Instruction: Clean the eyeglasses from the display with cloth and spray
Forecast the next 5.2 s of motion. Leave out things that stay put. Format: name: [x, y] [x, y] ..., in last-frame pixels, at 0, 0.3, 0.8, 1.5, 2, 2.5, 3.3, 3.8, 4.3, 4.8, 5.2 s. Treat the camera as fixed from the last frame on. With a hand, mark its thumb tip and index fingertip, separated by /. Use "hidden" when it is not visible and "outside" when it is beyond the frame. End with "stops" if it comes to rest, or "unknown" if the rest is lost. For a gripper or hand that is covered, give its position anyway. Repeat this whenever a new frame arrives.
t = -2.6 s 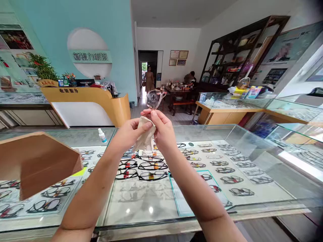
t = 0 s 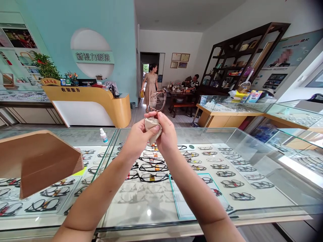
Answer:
pink clear-framed eyeglasses: [156, 110] [158, 109] [158, 111] [161, 109] [160, 110] [162, 108] [163, 108] [161, 109] [164, 108] [159, 110] [163, 107]
left hand: [166, 126]/[160, 124] [165, 123]/[159, 119] [156, 117]/[156, 124] [165, 131]/[162, 122] [154, 119]/[159, 120] [164, 128]/[162, 118] [160, 123]/[163, 122] [158, 119]/[159, 117] [166, 128]/[163, 119] [154, 119]/[156, 121] [152, 116]/[156, 124]
right hand: [158, 111]/[150, 116] [159, 112]/[149, 118] [157, 115]/[144, 119] [163, 112]/[153, 115] [160, 114]/[148, 119] [164, 111]/[152, 115] [165, 109]/[154, 114] [160, 113]/[148, 118] [165, 109]/[154, 114] [156, 115]/[143, 119] [162, 109]/[152, 113]

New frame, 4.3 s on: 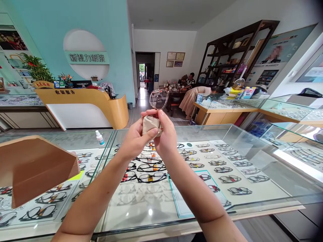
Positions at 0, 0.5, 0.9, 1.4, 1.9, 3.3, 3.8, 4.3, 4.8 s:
pink clear-framed eyeglasses: [157, 108] [152, 110] [156, 107] [148, 116] [143, 125] [141, 127] [139, 126] stops
beige cleaning cloth: [150, 124] [145, 129] [149, 127] [135, 122] [130, 117] stops
left hand: [160, 128]/[157, 119] [148, 119]/[150, 121] [146, 116]/[151, 124] [132, 106]/[138, 115] [125, 101]/[137, 109] [142, 116]/[139, 116] [138, 111]/[137, 120] [141, 115]/[136, 115] [141, 117]/[137, 115]
right hand: [159, 109]/[148, 114] [150, 115]/[137, 120] [156, 109]/[146, 113] [150, 112]/[143, 121] [140, 122]/[137, 133] [141, 121]/[138, 135] [137, 124]/[137, 139] [135, 124]/[133, 136] [137, 123]/[136, 137]

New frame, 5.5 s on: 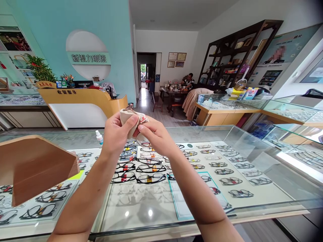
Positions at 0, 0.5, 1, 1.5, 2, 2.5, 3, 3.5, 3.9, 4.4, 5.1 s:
pink clear-framed eyeglasses: [140, 125] [142, 130] [145, 131] [141, 132] [144, 130] [141, 131] [143, 131] [143, 133] [138, 132] [151, 119] [151, 133]
beige cleaning cloth: [131, 122] [134, 125] [132, 126] [131, 124] [132, 126] [131, 124] [131, 127] [131, 124] [128, 123] [120, 122] [119, 128]
left hand: [138, 114]/[136, 117] [133, 110]/[134, 127] [138, 126]/[140, 124] [138, 115]/[137, 122] [137, 124]/[139, 120] [139, 116]/[139, 123] [133, 117]/[135, 125] [142, 123]/[140, 120] [129, 109]/[130, 126] [106, 98]/[109, 101] [146, 142]/[139, 112]
right hand: [137, 127]/[136, 140] [137, 130]/[135, 143] [142, 126]/[140, 141] [137, 130]/[136, 146] [141, 126]/[140, 142] [137, 130]/[136, 147] [140, 126]/[139, 143] [138, 126]/[136, 143] [133, 130]/[129, 146] [153, 112]/[142, 125] [154, 119]/[153, 147]

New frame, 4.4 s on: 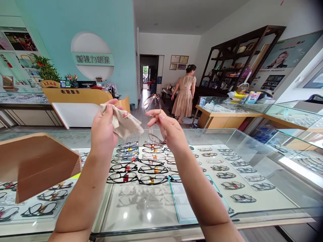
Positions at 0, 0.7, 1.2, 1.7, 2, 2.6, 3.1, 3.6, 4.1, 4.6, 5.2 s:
pink clear-framed eyeglasses: [155, 120] [156, 134] [154, 123] [144, 108] stops
beige cleaning cloth: [124, 122] [124, 128] [116, 125] [111, 124] [114, 121] stops
left hand: [112, 98]/[115, 101] [151, 143]/[144, 113] [145, 129]/[133, 103] [138, 119]/[113, 96] [137, 114]/[121, 98] [137, 114]/[125, 102] [138, 113]/[128, 103] [139, 114]/[123, 101] stops
right hand: [158, 113]/[147, 126] [159, 120]/[158, 147] [184, 109]/[170, 113] [160, 119]/[171, 97] [162, 115]/[171, 96] [161, 115]/[167, 96] [162, 115]/[168, 97] [160, 116]/[164, 100] stops

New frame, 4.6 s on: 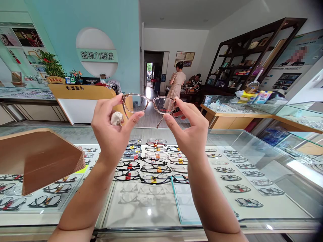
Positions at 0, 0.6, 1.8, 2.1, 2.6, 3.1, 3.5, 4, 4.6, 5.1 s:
beige cleaning cloth: [117, 119] [118, 119] [120, 119] [121, 120] [121, 120] [120, 120] [120, 118] [122, 120] [124, 119] [121, 121]
left hand: [144, 112]/[126, 96] [146, 113]/[127, 98] [146, 114]/[129, 99] [148, 114]/[128, 98] [147, 115]/[128, 95] [147, 115]/[129, 100] [147, 113]/[130, 102] [145, 115]/[125, 97] [147, 113]/[126, 94] [144, 113]/[118, 93]
right hand: [166, 115]/[170, 97] [167, 115]/[172, 97] [169, 115]/[173, 97] [167, 115]/[172, 98] [164, 116]/[173, 97] [168, 114]/[173, 98] [168, 115]/[177, 96] [165, 116]/[177, 92] [161, 118]/[178, 95] [169, 114]/[176, 94]

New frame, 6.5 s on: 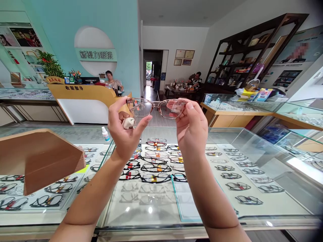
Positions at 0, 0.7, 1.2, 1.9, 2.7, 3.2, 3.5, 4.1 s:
pink clear-framed eyeglasses: [156, 108] [157, 109] [155, 108] [154, 109] [152, 111] [157, 122] [156, 124] [155, 112]
beige cleaning cloth: [128, 123] [128, 125] [126, 121] [129, 125] [132, 125] [133, 128] [133, 128] [137, 123]
left hand: [151, 117]/[127, 99] [153, 118]/[128, 102] [150, 117]/[129, 97] [155, 120]/[125, 97] [150, 116]/[128, 102] [156, 124]/[144, 105] [154, 127]/[146, 105] [157, 118]/[152, 118]
right hand: [185, 104]/[177, 101] [182, 103]/[176, 104] [185, 105]/[179, 104] [185, 104]/[178, 103] [177, 107]/[172, 107] [160, 118]/[160, 123] [158, 124]/[160, 128] [160, 117]/[158, 119]

